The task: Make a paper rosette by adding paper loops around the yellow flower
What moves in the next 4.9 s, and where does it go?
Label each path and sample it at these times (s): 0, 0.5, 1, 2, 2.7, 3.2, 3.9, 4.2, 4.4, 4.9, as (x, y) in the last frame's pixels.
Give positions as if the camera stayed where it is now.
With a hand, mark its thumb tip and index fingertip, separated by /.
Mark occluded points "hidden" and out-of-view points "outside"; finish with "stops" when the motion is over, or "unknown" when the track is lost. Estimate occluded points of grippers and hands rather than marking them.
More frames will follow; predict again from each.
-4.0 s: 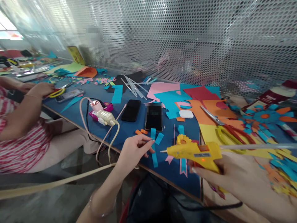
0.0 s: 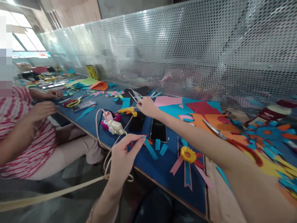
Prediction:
blue paper strip: (150, 148) (165, 147) (179, 156) (183, 156) (184, 152) (184, 151) (184, 151) (184, 151) (184, 152) (184, 154)
left hand: (142, 139)/(144, 138) (165, 139)/(166, 138) (179, 153)/(177, 153) (180, 157)/(180, 156) (181, 151)/(181, 152) stops
right hand: (137, 106)/(138, 108) (167, 151)/(169, 152) (183, 148)/(183, 149) (189, 152)/(189, 156) (187, 156)/(185, 159) (188, 157)/(185, 158) (188, 156)/(184, 156) (188, 157)/(186, 156) (190, 155)/(187, 152) (188, 159)/(188, 161)

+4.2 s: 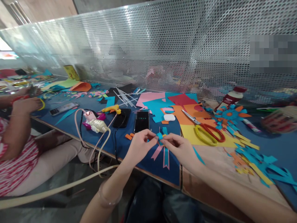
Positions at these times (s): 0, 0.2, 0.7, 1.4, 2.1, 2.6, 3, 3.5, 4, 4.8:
blue paper strip: (160, 137) (159, 138) (159, 139) (158, 139) (159, 140) (159, 140) (158, 141) (159, 140) (158, 145) (163, 157)
left hand: (158, 137)/(157, 139) (157, 138)/(157, 139) (155, 138)/(156, 138) (155, 137)/(157, 138) (155, 138)/(156, 139) (155, 138)/(156, 139) (155, 139)/(156, 141) (155, 140)/(156, 140) (156, 142)/(157, 141) (161, 151)/(164, 151)
right hand: (162, 141)/(162, 141) (163, 139)/(162, 138) (161, 142)/(162, 144) (160, 145)/(162, 146) (159, 144)/(162, 148) (160, 145)/(161, 148) (160, 145)/(162, 147) (160, 145)/(162, 146) (165, 152)/(167, 148) (168, 158)/(169, 156)

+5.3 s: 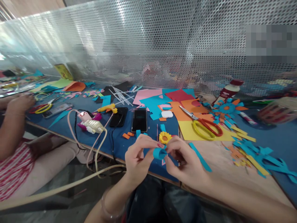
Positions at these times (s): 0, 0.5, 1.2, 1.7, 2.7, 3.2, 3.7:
blue paper strip: (159, 154) (157, 144) (157, 145) (157, 144) (156, 143) (151, 128) (150, 123)
left hand: (157, 148)/(160, 148) (156, 142)/(158, 137) (152, 140)/(156, 137) (152, 141)/(157, 138) (154, 142)/(156, 135) (130, 135)/(128, 125) (116, 129)/(115, 123)
right hand: (166, 157)/(168, 156) (164, 152)/(166, 154) (166, 150)/(164, 151) (161, 149)/(164, 151) (161, 147)/(162, 149) (157, 130)/(157, 131) (160, 120)/(162, 120)

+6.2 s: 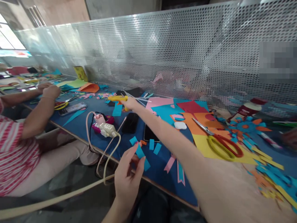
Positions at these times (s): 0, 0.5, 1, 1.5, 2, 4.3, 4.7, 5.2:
yellow hot glue gun: (121, 100) (184, 137) (184, 168) (176, 168) (176, 168) (172, 154) (139, 105) (112, 109)
blue paper strip: (140, 153) (142, 152) (152, 160) (152, 160) (152, 160) (152, 160) (139, 161) (140, 151)
left hand: (142, 159)/(137, 143) (142, 155)/(142, 146) (152, 155)/(151, 141) (151, 156)/(152, 146) (151, 156)/(153, 148) (150, 156)/(152, 152) (135, 154)/(134, 151) (136, 145)/(138, 142)
right hand: (120, 101)/(121, 108) (188, 149)/(185, 147) (185, 176)/(206, 189) (176, 175)/(170, 169) (175, 177)/(168, 170) (177, 166)/(178, 160) (137, 106)/(138, 110) (121, 104)/(124, 108)

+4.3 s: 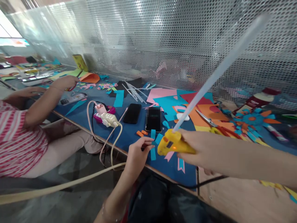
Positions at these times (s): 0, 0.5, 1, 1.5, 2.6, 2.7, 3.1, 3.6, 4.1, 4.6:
yellow hot glue gun: (174, 143) (141, 95) (113, 99) stops
blue paper strip: (153, 149) (140, 149) (141, 140) (168, 142) (184, 139) (184, 139) (184, 140) stops
left hand: (151, 145)/(153, 141) (136, 142)/(135, 139) (138, 134)/(139, 131) (163, 138)/(168, 135) (182, 137)/(181, 137) (182, 137)/(181, 137) (181, 138)/(181, 137) stops
right hand: (179, 155)/(180, 149) (138, 95)/(140, 99) (122, 94)/(125, 97) (171, 137)/(180, 141) (190, 142)/(192, 147) (190, 143)/(193, 149) (189, 143)/(193, 150) stops

